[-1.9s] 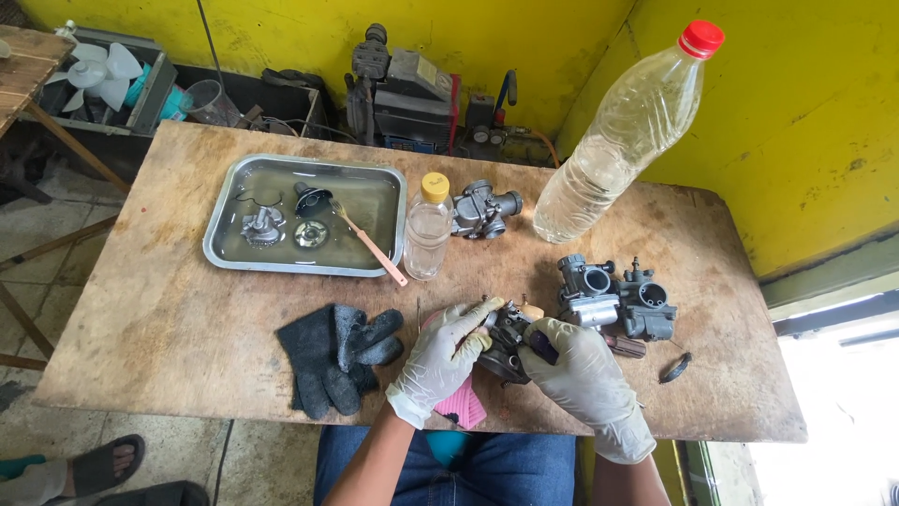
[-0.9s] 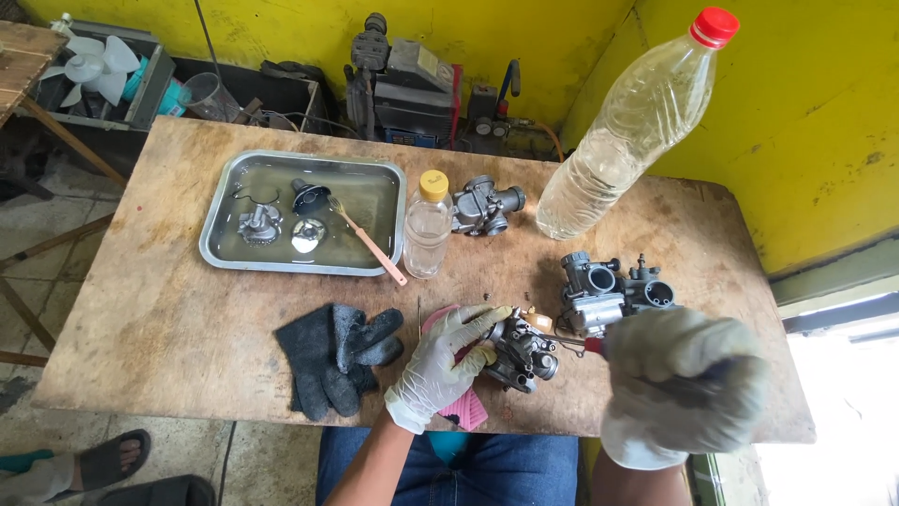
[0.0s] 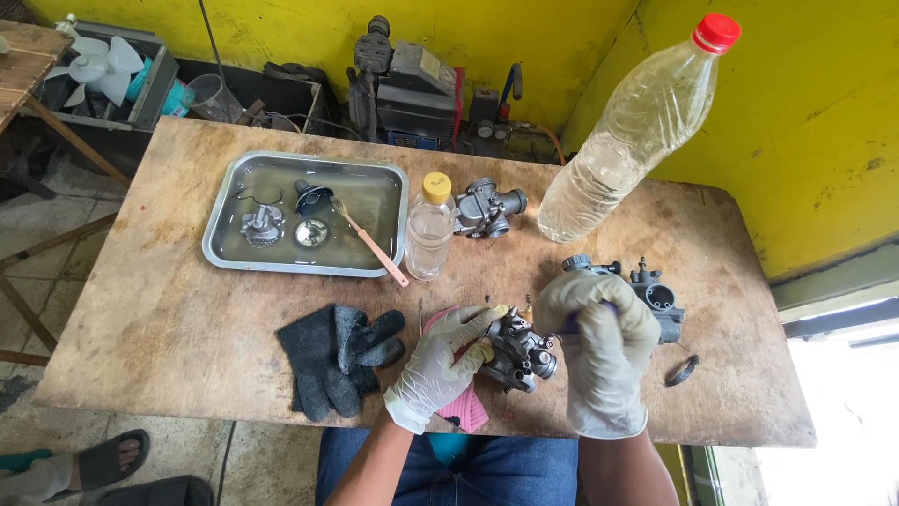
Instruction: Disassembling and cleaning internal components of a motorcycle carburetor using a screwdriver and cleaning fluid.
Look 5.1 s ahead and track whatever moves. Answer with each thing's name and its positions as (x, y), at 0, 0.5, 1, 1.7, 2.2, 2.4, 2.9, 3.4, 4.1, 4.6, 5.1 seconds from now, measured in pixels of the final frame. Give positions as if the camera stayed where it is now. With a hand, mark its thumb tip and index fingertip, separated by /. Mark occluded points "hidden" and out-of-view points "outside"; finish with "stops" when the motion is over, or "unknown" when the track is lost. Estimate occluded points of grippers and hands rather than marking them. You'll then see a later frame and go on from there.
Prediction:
carburetor body with tan floats: (518, 353) (510, 345) (503, 340) (522, 348) (527, 351) stops
screwdriver with purple and red handle: (569, 325) (545, 289) (559, 301) (580, 319) (572, 304) (577, 314) (565, 312) (576, 319) (559, 319) (566, 317) (569, 315)
left hand: (493, 343)/(506, 309) (494, 333)/(499, 308) (490, 332)/(495, 305) (508, 357)/(506, 310) stops
right hand: (588, 303)/(562, 309) (576, 243)/(547, 270) (533, 206)/(517, 251) (604, 286)/(586, 313) (611, 296)/(611, 283) (612, 320)/(614, 301) (580, 321)/(601, 308) (614, 330)/(621, 304) (564, 330)/(585, 299) (580, 319)/(597, 288) (603, 321)/(599, 294)

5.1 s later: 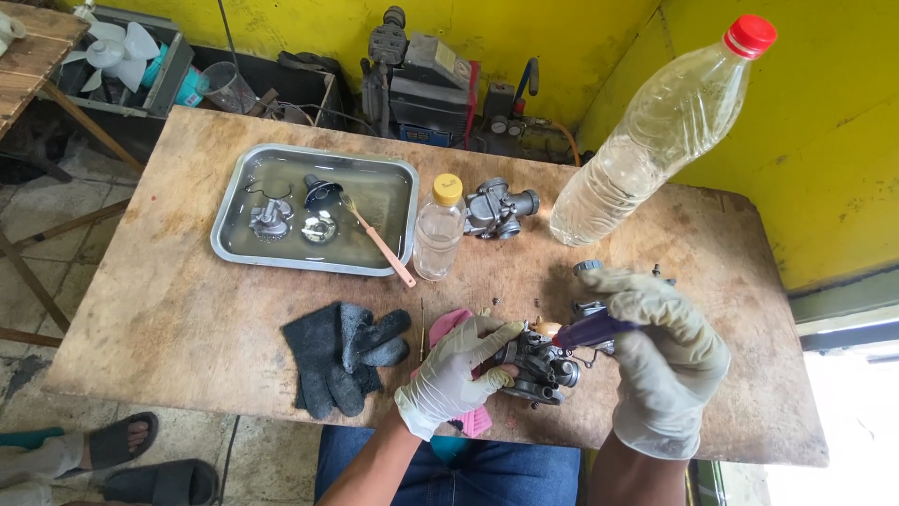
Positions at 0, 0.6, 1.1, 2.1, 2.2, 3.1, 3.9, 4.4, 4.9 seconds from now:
screwdriver with purple and red handle: (583, 330) (582, 326) (583, 326) (583, 328) (580, 331) (583, 335) (578, 336) (583, 332) (604, 336)
right hand: (619, 338)/(616, 310) (591, 334)/(623, 301) (622, 335)/(619, 305) (634, 337)/(617, 298) (577, 347)/(612, 307) (626, 342)/(627, 316) (600, 339)/(605, 303) (609, 344)/(620, 292) (652, 346)/(673, 304)

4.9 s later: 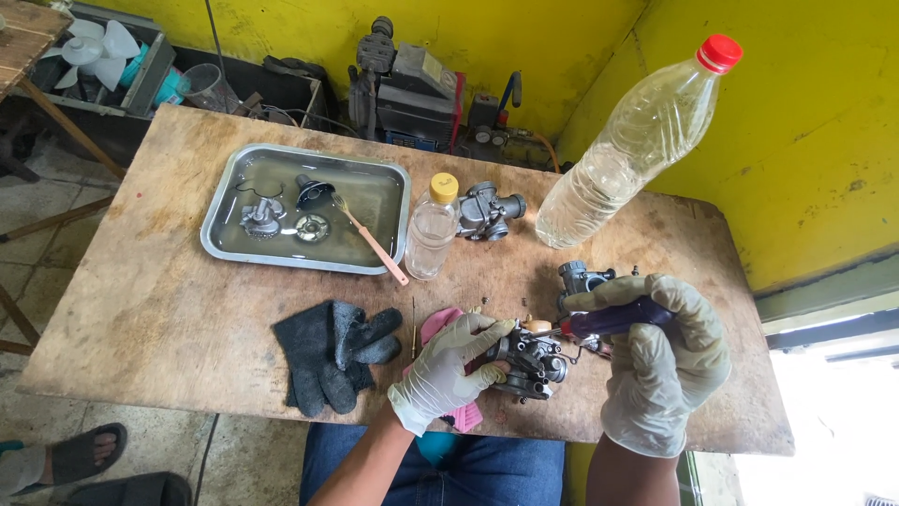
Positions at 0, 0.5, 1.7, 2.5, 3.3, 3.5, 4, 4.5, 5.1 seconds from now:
carburetor body with tan floats: (527, 361) (525, 359) (520, 381) (519, 379) (509, 374) (511, 370) (523, 360) stops
screwdriver with purple and red handle: (594, 322) (506, 289) (374, 288) (369, 300) (401, 277) (420, 271) (595, 302) (570, 362) (566, 360)
left hand: (507, 366)/(511, 328) (505, 364)/(509, 325) (503, 361)/(503, 340) (452, 348)/(452, 329) (507, 362)/(505, 335) (511, 361)/(507, 334) (504, 360)/(507, 325) stops
right hand: (639, 329)/(656, 292) (540, 304)/(561, 257) (389, 301)/(378, 291) (387, 328)/(382, 317) (421, 286)/(431, 259) (437, 274)/(460, 244) (592, 303)/(568, 301) (544, 368)/(543, 357) (549, 362)/(538, 351)

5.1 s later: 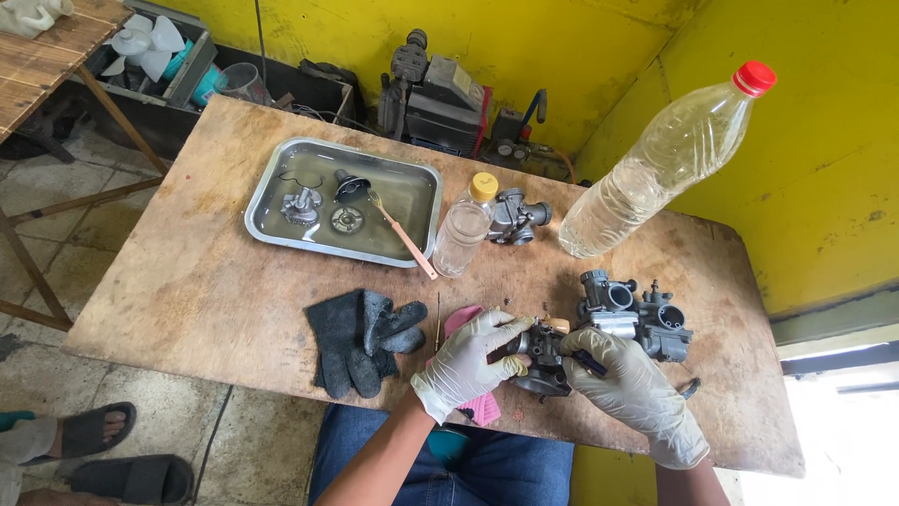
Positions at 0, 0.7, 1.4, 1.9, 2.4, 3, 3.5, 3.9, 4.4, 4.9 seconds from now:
carburetor body with tan floats: (541, 357) (537, 352) (530, 342) (534, 338) (528, 353) (530, 359) (517, 356) stops
screwdriver with purple and red handle: (587, 361) (583, 345) (570, 326) (571, 311) (534, 327) (510, 296) (504, 274) (508, 277) (513, 280) (519, 284)
small dark metal carburetor cover: hidden hidden hidden hidden (500, 324) hidden hidden hidden (503, 322) (483, 295)
left hand: (528, 361)/(530, 323) (523, 350)/(524, 311) (521, 340)/(513, 296) (525, 343)/(508, 283) (514, 337)/(507, 294) (513, 335)/(500, 308) (505, 334)/(492, 310) (512, 334)/(505, 313) (506, 330)/(498, 297) (514, 337)/(492, 324)
right hand: (571, 362)/(560, 351) (565, 341)/(557, 340) (542, 326)/(542, 321) (545, 314)/(549, 306) (515, 333)/(511, 323) (486, 310)/(486, 296) (414, 251)/(410, 250) (419, 270)/(424, 254) (496, 344)/(488, 317) (497, 299)/(494, 290)

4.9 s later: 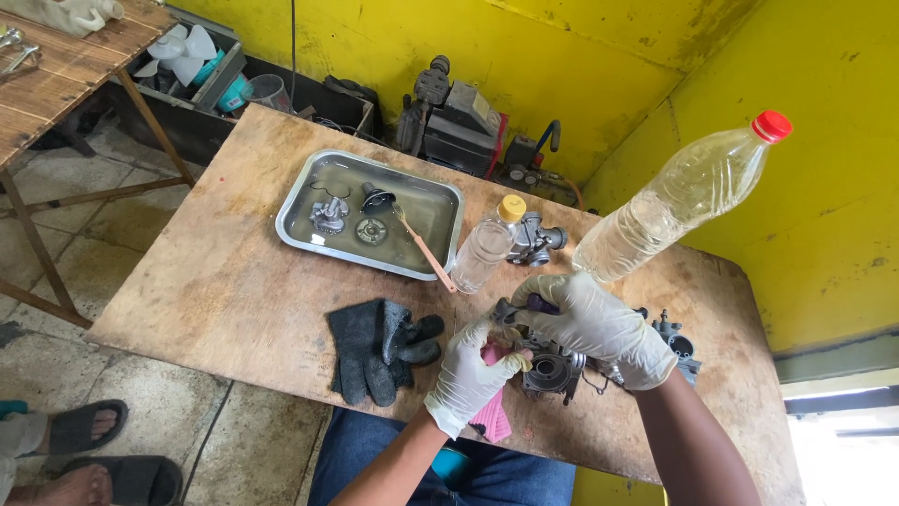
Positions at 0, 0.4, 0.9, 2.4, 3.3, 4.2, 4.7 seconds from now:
carburetor body with tan floats: (551, 367) (551, 367) (551, 367) (549, 356) (566, 354) (561, 348) (559, 333)
screwdriver with purple and red handle: (541, 304) (494, 269) (426, 247) (599, 368) (615, 384) (607, 381) (584, 372)
small dark metal carburetor cover: (506, 312) (458, 277) (410, 258) (402, 236) stops
left hand: (533, 355)/(511, 341) (502, 344)/(509, 312) (510, 356)/(504, 347) (509, 357)/(520, 315) (521, 360)/(536, 319) (516, 356)/(531, 315) (500, 349)/(512, 305)
right hand: (519, 316)/(515, 308) (472, 283)/(468, 278) (421, 254)/(423, 255) (582, 365)/(574, 340) (580, 377)/(583, 356) (576, 370)/(583, 344) (566, 357)/(575, 331)

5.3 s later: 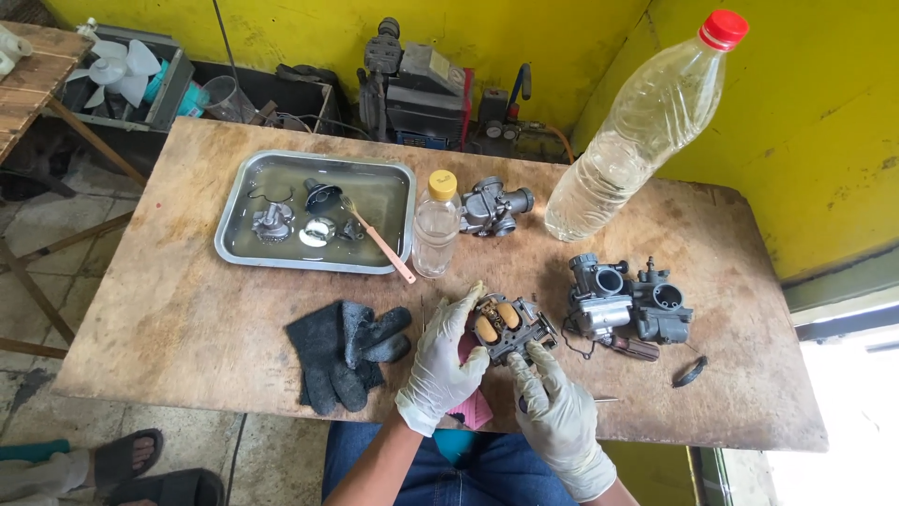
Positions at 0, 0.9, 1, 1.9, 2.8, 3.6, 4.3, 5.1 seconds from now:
carburetor body with tan floats: (510, 329) (509, 326) (511, 325) (513, 334) (514, 351) (515, 353) (510, 355) (508, 353)
screwdriver with purple and red handle: (573, 401) (589, 390) (589, 386) (587, 392) (575, 406) (631, 401) (554, 359) hidden
left hand: (475, 352)/(482, 288) (499, 358)/(489, 296) (501, 358)/(488, 295) (510, 361)/(496, 299) (493, 377)/(504, 304) (510, 384)/(501, 316) (509, 367)/(503, 319) (494, 365)/(500, 317)
right hand: (523, 372)/(516, 358) (540, 378)/(517, 359) (543, 373)/(516, 357) (522, 394)/(517, 367) (511, 406)/(506, 384) (647, 485)/outside (651, 379)/(616, 403) (558, 340)/(554, 386)

